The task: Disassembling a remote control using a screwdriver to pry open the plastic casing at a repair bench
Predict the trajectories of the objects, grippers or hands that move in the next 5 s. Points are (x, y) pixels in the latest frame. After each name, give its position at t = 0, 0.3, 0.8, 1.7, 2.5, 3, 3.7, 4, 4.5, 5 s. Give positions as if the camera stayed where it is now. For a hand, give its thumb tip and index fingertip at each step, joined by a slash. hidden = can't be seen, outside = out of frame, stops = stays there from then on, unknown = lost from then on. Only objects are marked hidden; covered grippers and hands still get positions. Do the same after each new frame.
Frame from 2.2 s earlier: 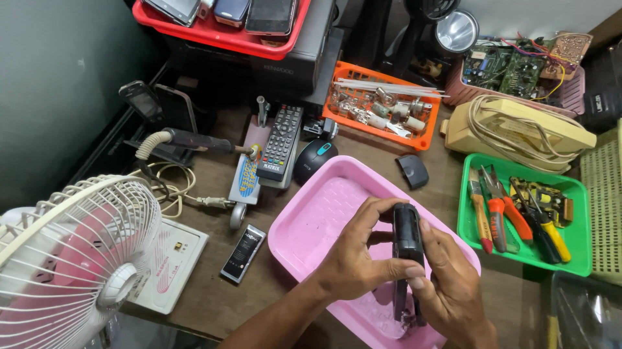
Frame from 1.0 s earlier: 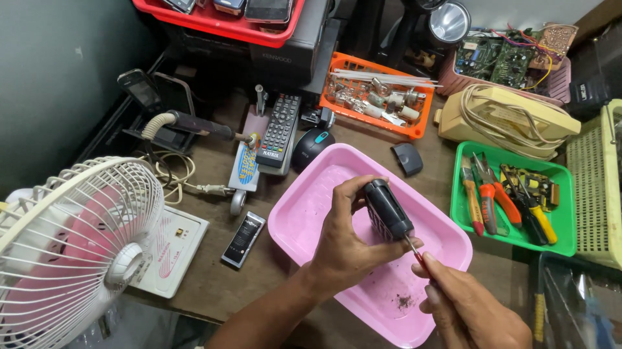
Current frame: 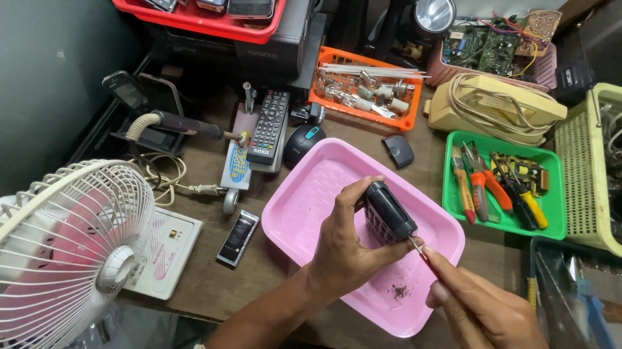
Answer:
remote control front half with keypad and circuit board: (381, 218) (382, 217) (377, 213) (381, 215) (386, 219) (383, 215) (367, 217) (366, 220) (351, 220) (355, 219)
black remote control back cover: (394, 209) (396, 211) (391, 209) (400, 210) (406, 214) (407, 213) (393, 214) (408, 213) (415, 209) (398, 213)
small red screwdriver: (425, 259) (426, 256) (424, 256) (424, 256) (430, 260) (461, 250) (406, 221) (417, 225) (413, 224) (408, 224)
left hand: (412, 244)/(369, 179) (411, 242)/(371, 180) (412, 238)/(367, 177) (413, 241)/(368, 179) (417, 246)/(375, 185) (412, 240)/(372, 179) (351, 180)/(342, 149) (346, 172)/(351, 151) (326, 157)/(356, 155) (317, 157)/(363, 166)
right hand: (436, 294)/(426, 249) (432, 291)/(427, 247) (428, 291)/(427, 248) (439, 284)/(421, 245) (436, 291)/(432, 246) (443, 270)/(448, 244) (394, 251)/(396, 196) (407, 247)/(403, 197) (425, 238)/(403, 203) (395, 241)/(393, 204)

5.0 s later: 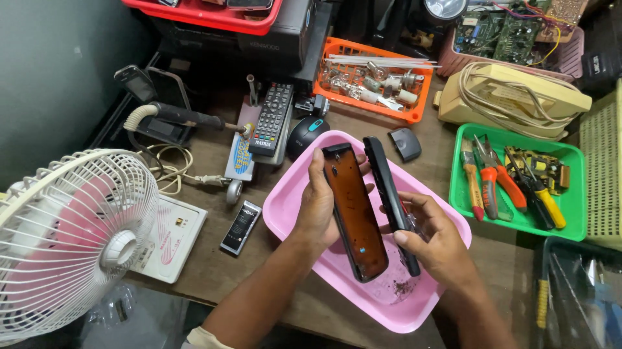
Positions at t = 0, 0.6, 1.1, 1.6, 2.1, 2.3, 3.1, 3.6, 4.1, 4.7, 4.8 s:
remote control front half with keypad and circuit board: (354, 212) (350, 230) (349, 231) hidden hidden hidden hidden hidden hidden hidden hidden
black remote control back cover: (392, 206) (350, 208) (361, 202) (383, 203) (355, 229) (341, 250) (356, 316) (351, 347) (351, 347) (372, 283) (375, 282)
small red screwdriver: (410, 218) (386, 215) (387, 208) (390, 207) (369, 204) (371, 213) (380, 249) (393, 209) (393, 211) stops
pink plastic tray: (365, 231) (365, 231) (365, 231) (365, 231) (365, 231) (365, 231) (365, 251) (371, 251) (373, 244) (365, 252) (364, 252)
left hand: (316, 149)/(364, 159) (317, 156)/(361, 168) (336, 162)/(364, 172) (341, 164)/(359, 165) (317, 207)/(307, 178) (319, 241)/(314, 224) (351, 288)/(347, 273) (388, 269)/(390, 248) (355, 216)/(348, 211) (355, 299)/(371, 252) (355, 296)/(369, 252)
right hand: (395, 235)/(396, 198) (361, 249)/(382, 204) (356, 253)/(384, 196) (363, 256)/(385, 195) (357, 260)/(371, 203) (352, 269)/(361, 212) (368, 283)/(378, 228) (408, 230)/(400, 208) (404, 230)/(398, 209) (410, 230)/(406, 213) (410, 228)/(409, 213)

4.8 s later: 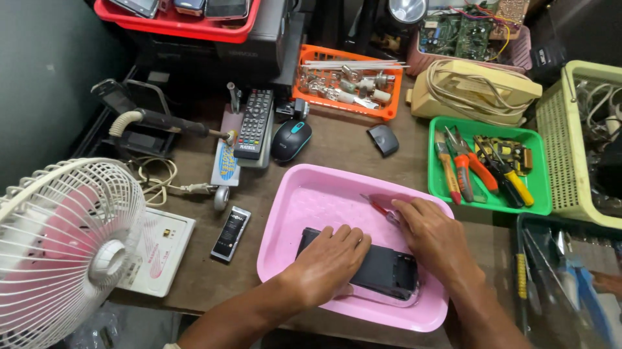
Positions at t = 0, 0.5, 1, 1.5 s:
small red screwdriver: (380, 208) (378, 214) (453, 208) (461, 241)
right hand: (397, 219)/(395, 205) (388, 225)/(391, 219) (450, 227)/(453, 204) (464, 253)/(464, 240)

